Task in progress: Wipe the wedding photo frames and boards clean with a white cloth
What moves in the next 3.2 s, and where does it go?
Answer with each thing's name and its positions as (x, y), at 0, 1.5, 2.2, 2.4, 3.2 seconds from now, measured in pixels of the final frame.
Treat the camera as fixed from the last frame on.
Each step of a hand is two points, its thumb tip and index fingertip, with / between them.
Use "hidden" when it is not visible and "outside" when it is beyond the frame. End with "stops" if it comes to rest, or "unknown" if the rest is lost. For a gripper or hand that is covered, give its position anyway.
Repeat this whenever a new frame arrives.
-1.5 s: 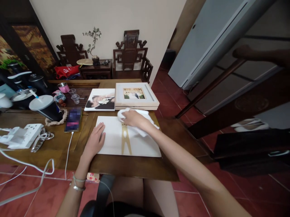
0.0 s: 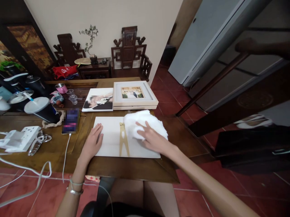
white cloth: (144, 125) (143, 119) (134, 124) (129, 125) (120, 128)
right hand: (145, 143)/(139, 143) (141, 131)/(135, 131) (128, 134)/(120, 131) (121, 145)/(114, 141) (109, 145)/(106, 141)

